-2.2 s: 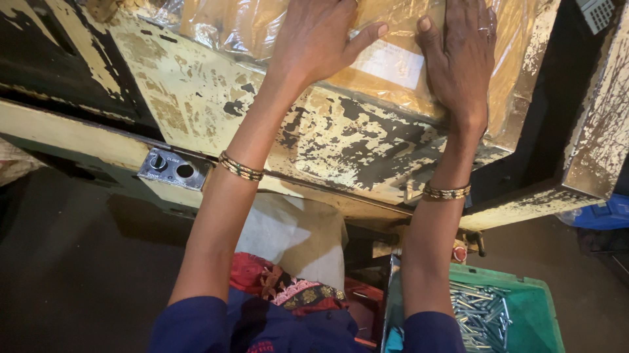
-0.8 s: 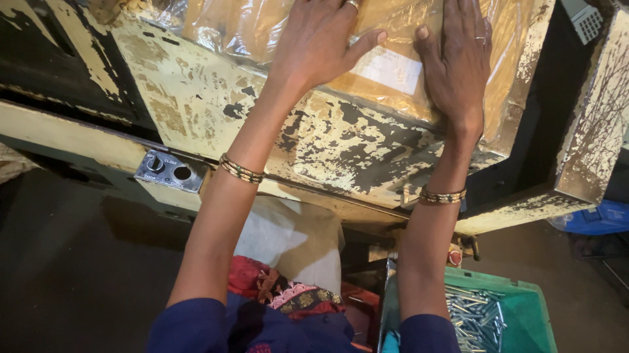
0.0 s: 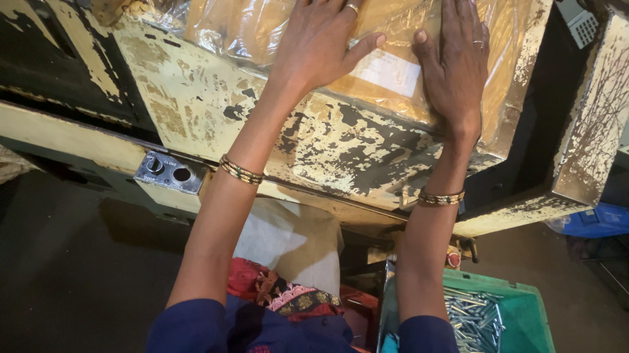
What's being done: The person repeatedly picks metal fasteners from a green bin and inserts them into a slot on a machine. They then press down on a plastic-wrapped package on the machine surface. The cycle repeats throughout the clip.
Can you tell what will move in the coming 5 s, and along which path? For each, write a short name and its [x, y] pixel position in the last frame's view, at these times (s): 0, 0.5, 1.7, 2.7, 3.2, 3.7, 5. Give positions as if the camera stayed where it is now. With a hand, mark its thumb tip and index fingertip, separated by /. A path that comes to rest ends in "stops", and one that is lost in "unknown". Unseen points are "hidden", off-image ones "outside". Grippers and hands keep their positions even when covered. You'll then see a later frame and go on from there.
right hand: [419, 35]/outside [419, 35]/outside [416, 36]/outside [418, 36]/outside [419, 36]/outside [417, 35]/outside [476, 247]/[486, 229]

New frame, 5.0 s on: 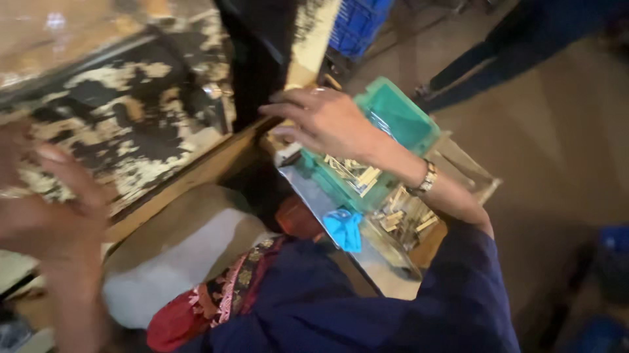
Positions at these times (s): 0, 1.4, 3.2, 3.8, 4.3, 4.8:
sliding machine door with peeling paint and plastic-wrapped panel: [49, 98] outside hidden hidden hidden hidden
silver metal pin: hidden hidden [57, 175] outside outside outside
right hand: [279, 133]/[271, 108] [355, 165]/[354, 156] [36, 134]/[60, 156] outside outside outside

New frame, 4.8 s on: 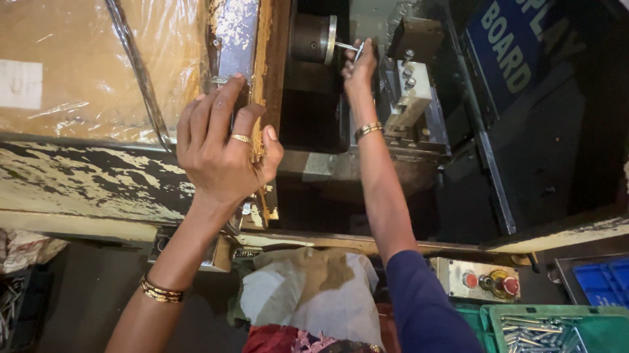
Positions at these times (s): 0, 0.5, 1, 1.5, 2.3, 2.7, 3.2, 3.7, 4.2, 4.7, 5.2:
sliding machine door with peeling paint and plastic-wrapped panel: [30, 144] [30, 144] [30, 144] [30, 144] [30, 144] [30, 144] [30, 144] [319, 172] [364, 151] [395, 155] [329, 136]
silver metal pin: [360, 52] [365, 59] [354, 56] [357, 58] [352, 58] [357, 57] [465, 215] [505, 239] [558, 270] outside hidden
black rotary selector knob: hidden hidden hidden [153, 265] [170, 251] hidden hidden hidden hidden hidden hidden
left hand: [266, 124]/[256, 108] [267, 122]/[256, 106] [273, 124]/[254, 105] [160, 247]/[146, 245] [175, 240]/[162, 245] [208, 243]/[190, 231] [229, 219]/[228, 220] [333, 217]/[327, 221] [478, 221]/[458, 222] [484, 226]/[458, 227] [472, 222]/[447, 222]
right hand: [370, 37]/[356, 40] [356, 39]/[356, 43] [342, 41]/[341, 42] [343, 61]/[346, 41] [335, 59]/[343, 40] [340, 58]/[348, 38] [464, 228]/[472, 219] [490, 266]/[503, 262] [543, 274]/[527, 262] outside outside/[543, 350]

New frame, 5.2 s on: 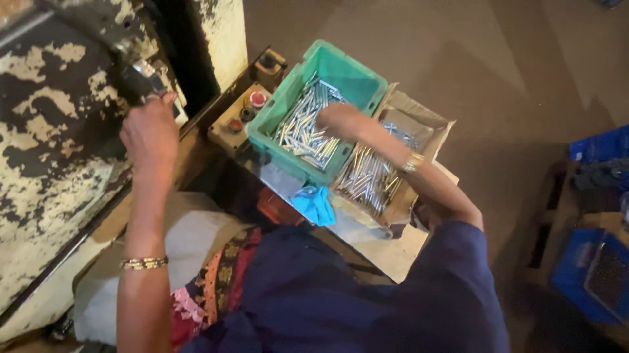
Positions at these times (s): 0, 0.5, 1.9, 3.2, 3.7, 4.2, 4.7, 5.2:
right hand: [325, 139]/[319, 130] [324, 146]/[322, 141] outside outside outside outside outside outside

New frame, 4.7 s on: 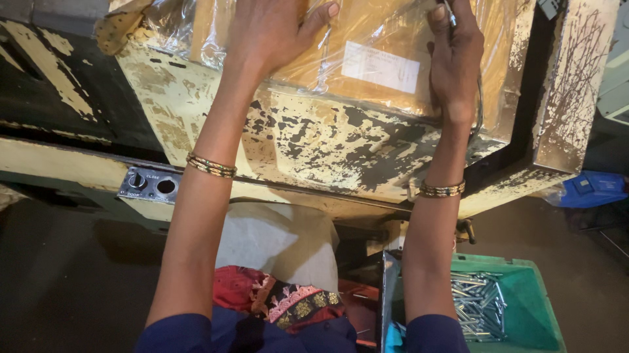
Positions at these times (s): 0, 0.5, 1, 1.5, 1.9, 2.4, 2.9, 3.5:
left hand: [335, 11]/[298, 21] [336, 12]/[300, 15] [336, 10]/[303, 9] [334, 9]/[305, 2] [336, 8]/outside [334, 9]/[305, 3] [334, 11]/[303, 10] [334, 10]/[302, 10]

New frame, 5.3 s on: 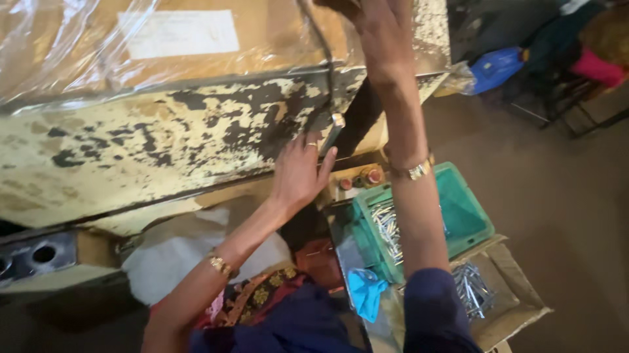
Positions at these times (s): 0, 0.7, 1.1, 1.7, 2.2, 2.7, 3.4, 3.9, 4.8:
sliding machine door with peeling paint and plastic-wrapped panel: [123, 98] [109, 94] [17, 109] outside outside stops
silver metal pin: hidden hidden hidden outside outside [190, 1] outside outside outside
silver metal pin: hidden [351, 122] [298, 124] [210, 52] [197, 6] outside outside stops
black rotary selector knob: [3, 265] [3, 265] [3, 265] [3, 265] [3, 265] [3, 265] [3, 265] [3, 265] [52, 255]
left hand: [333, 151]/[316, 138] [328, 130]/[331, 130] [169, 150]/[189, 175] [63, 141]/[68, 157] [67, 151]/[77, 163] [63, 150]/[72, 162] [59, 151]/[67, 159] [73, 149]/[82, 160] [57, 251]/[51, 253]
right hand: outside [333, 131]/[318, 128] [282, 131]/[275, 135] [193, 43]/[187, 44] outside outside outside outside outside

